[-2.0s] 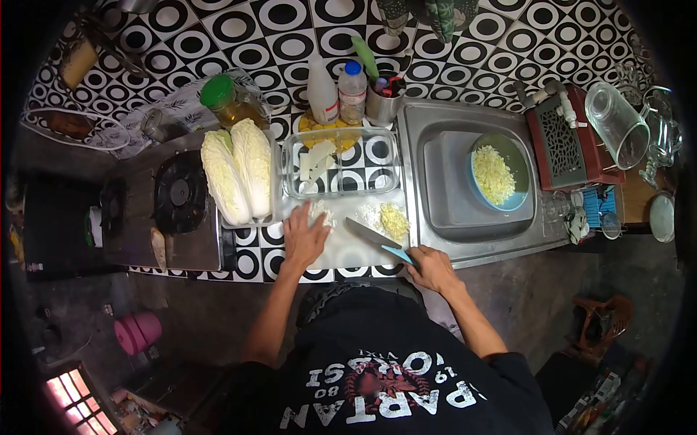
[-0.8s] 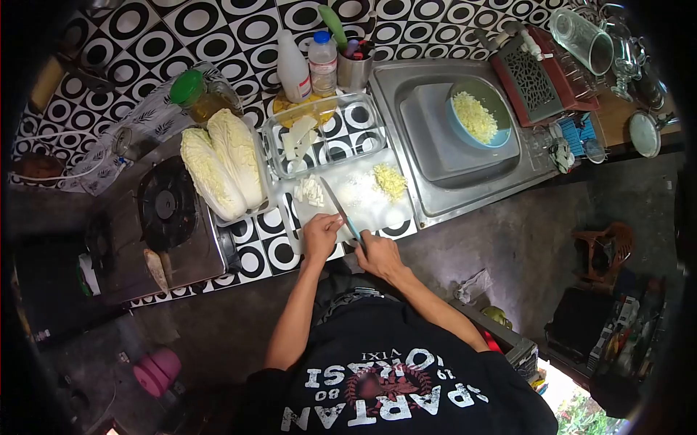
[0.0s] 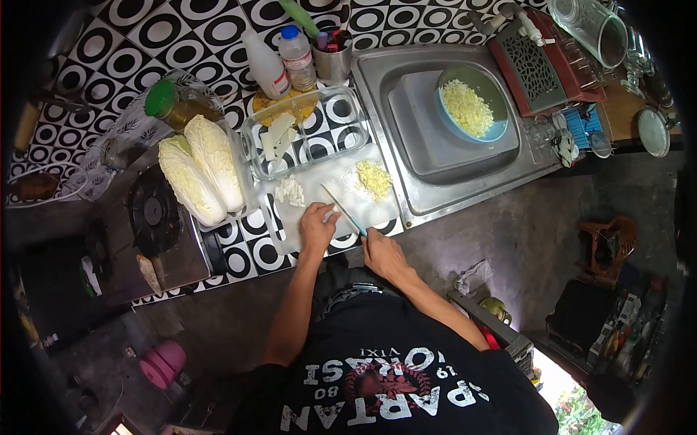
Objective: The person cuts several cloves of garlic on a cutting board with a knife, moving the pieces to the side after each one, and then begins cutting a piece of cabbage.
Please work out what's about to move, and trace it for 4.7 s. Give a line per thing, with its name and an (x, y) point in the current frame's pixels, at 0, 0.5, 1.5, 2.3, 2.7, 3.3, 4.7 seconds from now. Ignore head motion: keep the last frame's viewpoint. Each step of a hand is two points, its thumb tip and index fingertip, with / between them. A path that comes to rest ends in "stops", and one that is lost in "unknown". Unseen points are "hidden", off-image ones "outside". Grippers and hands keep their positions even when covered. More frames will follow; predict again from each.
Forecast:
right hand: (364, 240)/(372, 241) (357, 239)/(360, 229) (359, 240)/(362, 229) (359, 249)/(365, 234) (367, 240)/(368, 226) (358, 245)/(363, 232) (352, 239)/(356, 228)

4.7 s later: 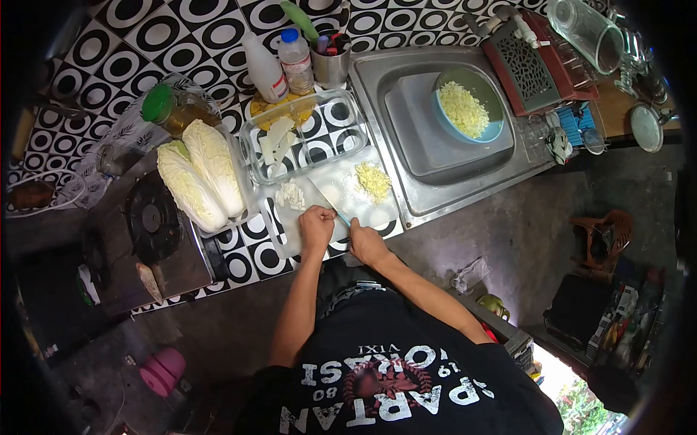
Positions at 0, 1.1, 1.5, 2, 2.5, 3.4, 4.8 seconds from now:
knife with light blue handle: (334, 208) (333, 210) (332, 211) (343, 211) (320, 214) (319, 220) (344, 202)
left hand: (330, 213)/(331, 211) (329, 216)/(331, 214) (331, 217)/(329, 215) (323, 222)/(322, 216) (303, 251)/(301, 244) (325, 244)/(331, 214) (274, 146)/(269, 141)
right hand: (353, 241)/(357, 230) (357, 247)/(361, 233) (353, 243)/(357, 233) (353, 238)/(361, 234) (312, 242)/(322, 245) (342, 225)/(344, 216) (386, 210)/(382, 202)

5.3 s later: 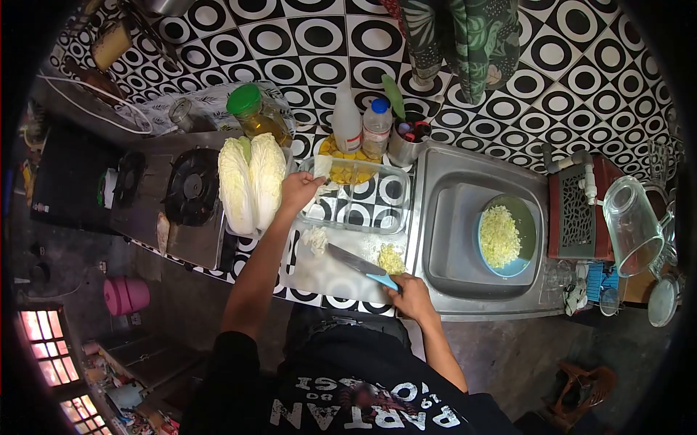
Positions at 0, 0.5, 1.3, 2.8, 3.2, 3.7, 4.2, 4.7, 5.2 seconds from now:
knife with light blue handle: (359, 264) (361, 265) (370, 267) (365, 303) (369, 292) (377, 283) (368, 281) (365, 283) (359, 278)
broad pale cabbage piece: (322, 167) (310, 173) (334, 219) (351, 271) (350, 267) (353, 268) stops
left hand: (321, 180)/(314, 183) (317, 187)/(314, 186) (330, 231)/(328, 233) (326, 270)/(323, 267) (346, 265)/(344, 260) (351, 273)/(343, 263) (350, 271)/(350, 259) stops
right hand: (387, 289)/(391, 279) (389, 292)/(391, 282) (386, 300)/(389, 293) (370, 342)/(378, 343) (377, 322)/(382, 323) (384, 313)/(388, 314) (368, 312)/(373, 315) (360, 313)/(365, 317) (350, 312)/(359, 311)

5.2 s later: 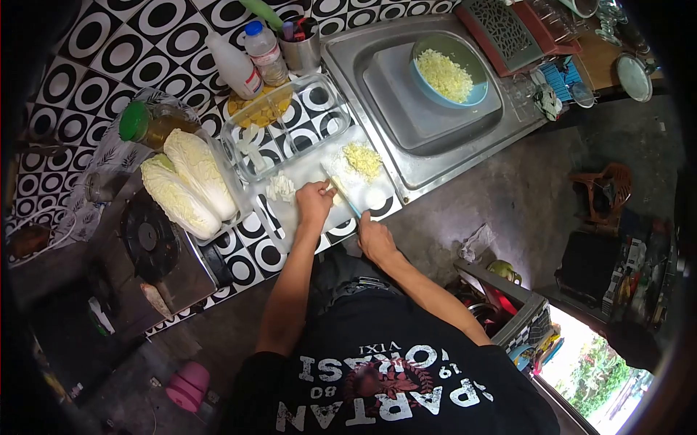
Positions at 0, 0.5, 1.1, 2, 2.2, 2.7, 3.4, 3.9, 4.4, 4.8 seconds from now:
knife with light blue handle: (344, 195) (344, 191) (341, 185) (339, 196) (337, 190) (335, 194) (340, 201) (336, 194) (386, 190) (374, 183)
broad pale cabbage piece: (334, 187) (335, 191) (336, 189) (337, 190) (337, 190) (338, 188) (336, 188) (337, 186) (339, 184) (325, 173)
left hand: (335, 191)/(328, 184) (334, 190)/(326, 181) (330, 191)/(326, 186) (328, 190)/(324, 188) (328, 190)/(325, 191) (326, 191)/(325, 189) (326, 191)/(324, 189) (329, 192)/(320, 187) (348, 194)/(329, 173) (337, 189)/(334, 182)
right hand: (360, 231)/(367, 224) (364, 231)/(369, 220) (359, 217)/(366, 217) (361, 235)/(365, 225) (354, 223)/(362, 219) (348, 222)/(356, 223) (360, 238)/(363, 228) (357, 223)/(363, 220) (405, 225)/(410, 226) (395, 216)/(400, 217)

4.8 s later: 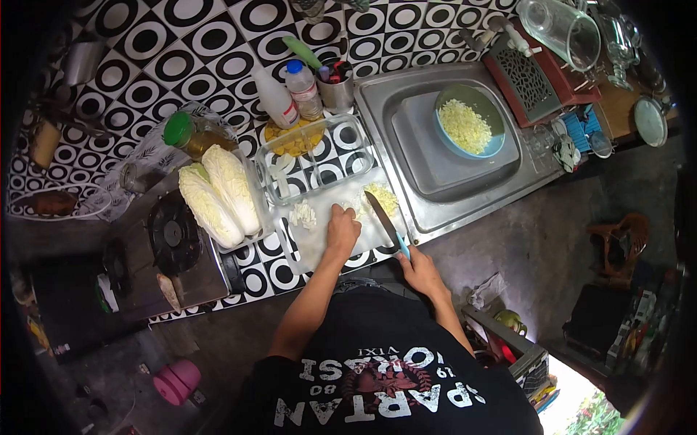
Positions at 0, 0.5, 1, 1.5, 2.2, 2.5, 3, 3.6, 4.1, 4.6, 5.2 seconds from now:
knife with light blue handle: (387, 223) (390, 215) (385, 221) (391, 216) (391, 215) (385, 214) (390, 215) (384, 229) (361, 235) (360, 242) (372, 238)
broad pale cabbage piece: (345, 208) (310, 213) stops
curved pale cabbage piece: (281, 164) (281, 164) (281, 164) (281, 164) (278, 160) (276, 147) (298, 163) (344, 217) stops
left hand: (354, 223)/(352, 217) (303, 214)/(303, 206) (350, 210)/(347, 208) (306, 210)/(307, 201) (271, 168)/(273, 153) (276, 153)/(273, 143) (295, 167)/(291, 156) (349, 231)/(344, 215) (346, 228)/(341, 218) (340, 232)/(339, 231) (340, 216)/(334, 213)
right hand: (402, 255)/(407, 256) (403, 246)/(409, 247) (397, 252)/(403, 253) (402, 248)/(408, 249) (403, 246)/(409, 247) (396, 245)/(405, 245) (400, 246)/(407, 246) (398, 260)/(403, 259) (376, 262)/(384, 262) (377, 264)/(386, 265) (385, 267)/(391, 269)

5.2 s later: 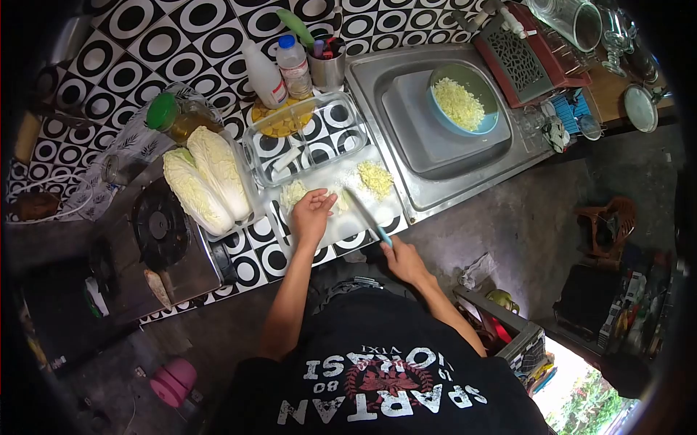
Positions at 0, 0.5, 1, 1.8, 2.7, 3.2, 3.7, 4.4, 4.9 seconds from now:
knife with light blue handle: (368, 217) (379, 218) (363, 214) (361, 209) (352, 214) (353, 214) (358, 216) (356, 209) (353, 206)
curved pale cabbage piece: (339, 201) (346, 196) (338, 203) (348, 214) stops
left hand: (335, 196)/(328, 193) (350, 202)/(344, 187) (343, 206)/(333, 197) (355, 218)/(349, 205) (350, 217)/(347, 210) (348, 215)/(346, 210) (349, 215)/(345, 212) (348, 212)/(343, 200) (347, 213)/(344, 204)
right hand: (383, 247)/(389, 249) (390, 247)/(395, 250) (377, 240)/(385, 243) (376, 237)/(383, 240) (372, 252)/(377, 239) (371, 253)/(376, 238) (376, 251)/(380, 242) (366, 235)/(376, 236) (366, 232)/(374, 231)

